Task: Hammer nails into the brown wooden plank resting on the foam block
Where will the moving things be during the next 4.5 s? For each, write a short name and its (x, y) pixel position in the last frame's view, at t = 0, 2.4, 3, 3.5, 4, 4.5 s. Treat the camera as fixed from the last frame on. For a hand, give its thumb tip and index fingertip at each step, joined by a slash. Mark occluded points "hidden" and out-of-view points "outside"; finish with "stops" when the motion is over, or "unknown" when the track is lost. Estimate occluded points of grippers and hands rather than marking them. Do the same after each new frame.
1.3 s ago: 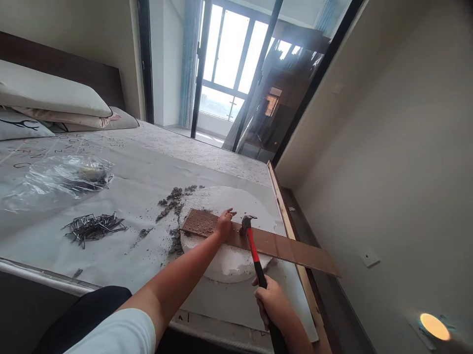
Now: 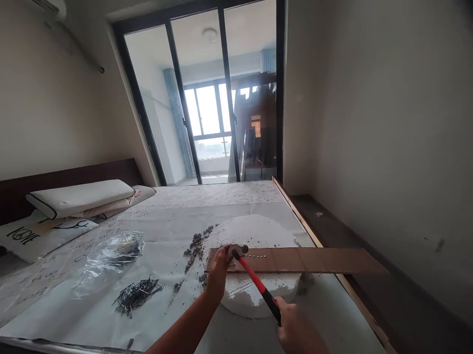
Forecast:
red and black claw hammer: (260, 285) hidden (242, 332) stops
left hand: (224, 251)/(232, 247) (236, 323)/(247, 331) (243, 301)/(252, 301) (238, 291)/(245, 292) (236, 287)/(241, 284) (235, 291)/(240, 281)

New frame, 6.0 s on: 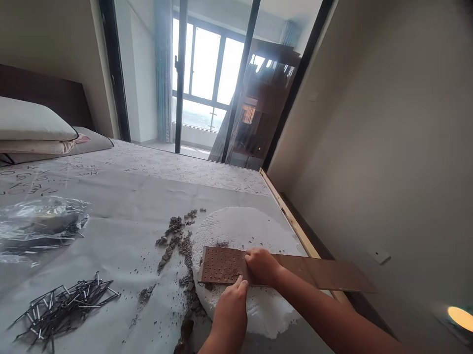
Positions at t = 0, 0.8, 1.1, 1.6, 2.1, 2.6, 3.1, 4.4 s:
small bunch of metal nails: hidden hidden (241, 293) (238, 293) (238, 290) (244, 297) (241, 294) (248, 304)
left hand: (240, 300)/(251, 285) (243, 283)/(242, 270) (244, 289)/(243, 274) (246, 291)/(240, 271) (243, 283)/(238, 271) (247, 281)/(246, 279) (244, 282)/(245, 278) (249, 284)/(247, 280)
right hand: (252, 266)/(250, 266) (248, 272)/(246, 277) (258, 258)/(256, 265) (257, 264)/(254, 264) (258, 247)/(255, 247) (257, 269)/(255, 274) (261, 264)/(259, 266) (248, 292)/(245, 298)

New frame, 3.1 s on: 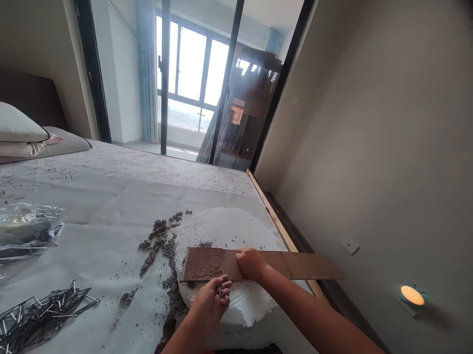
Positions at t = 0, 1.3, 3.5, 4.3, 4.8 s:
small bunch of metal nails: (220, 291) (226, 300) (227, 301) (224, 293) (224, 294)
right hand: (242, 262)/(240, 264) (226, 288)/(223, 294) (233, 279)/(227, 282) (258, 262)/(256, 265) (252, 268)/(254, 266)

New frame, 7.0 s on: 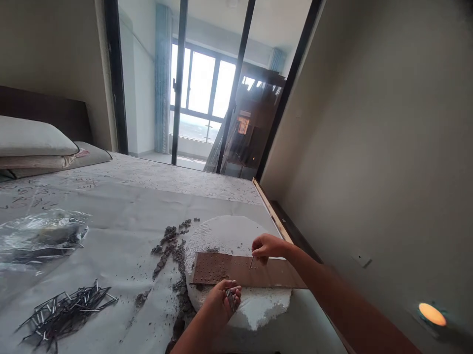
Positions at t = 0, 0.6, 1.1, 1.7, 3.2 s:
left hand: (235, 283)/(234, 283) (244, 288)/(244, 290) (239, 284)/(236, 286) (237, 282)/(235, 286) (239, 283)/(241, 287)
right hand: (253, 258)/(254, 263) (250, 278)/(246, 279) (258, 275)/(260, 270) (256, 273)/(256, 271) (254, 262)/(252, 264)

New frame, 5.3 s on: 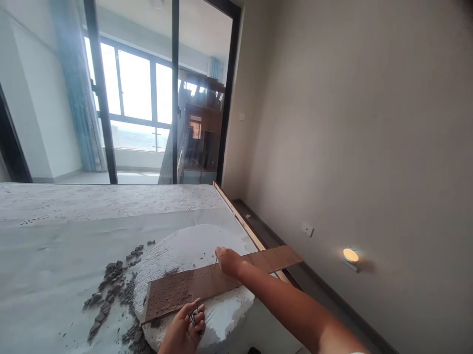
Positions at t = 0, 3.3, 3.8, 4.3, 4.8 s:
small bunch of metal nails: (194, 316) outside outside outside outside
left hand: (200, 304)/(197, 302) outside outside outside outside
right hand: (213, 264)/(213, 258) outside outside outside outside

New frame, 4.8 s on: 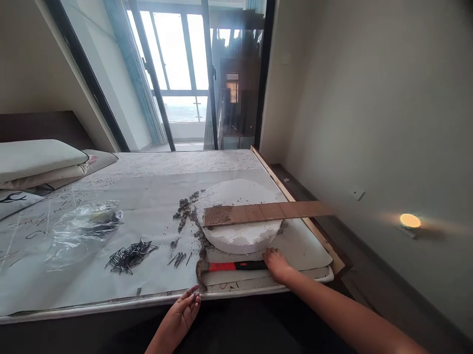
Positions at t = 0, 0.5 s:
left hand: (196, 298)/(196, 285) (193, 309)/(193, 297)
right hand: (275, 269)/(266, 259) (274, 278)/(267, 271)

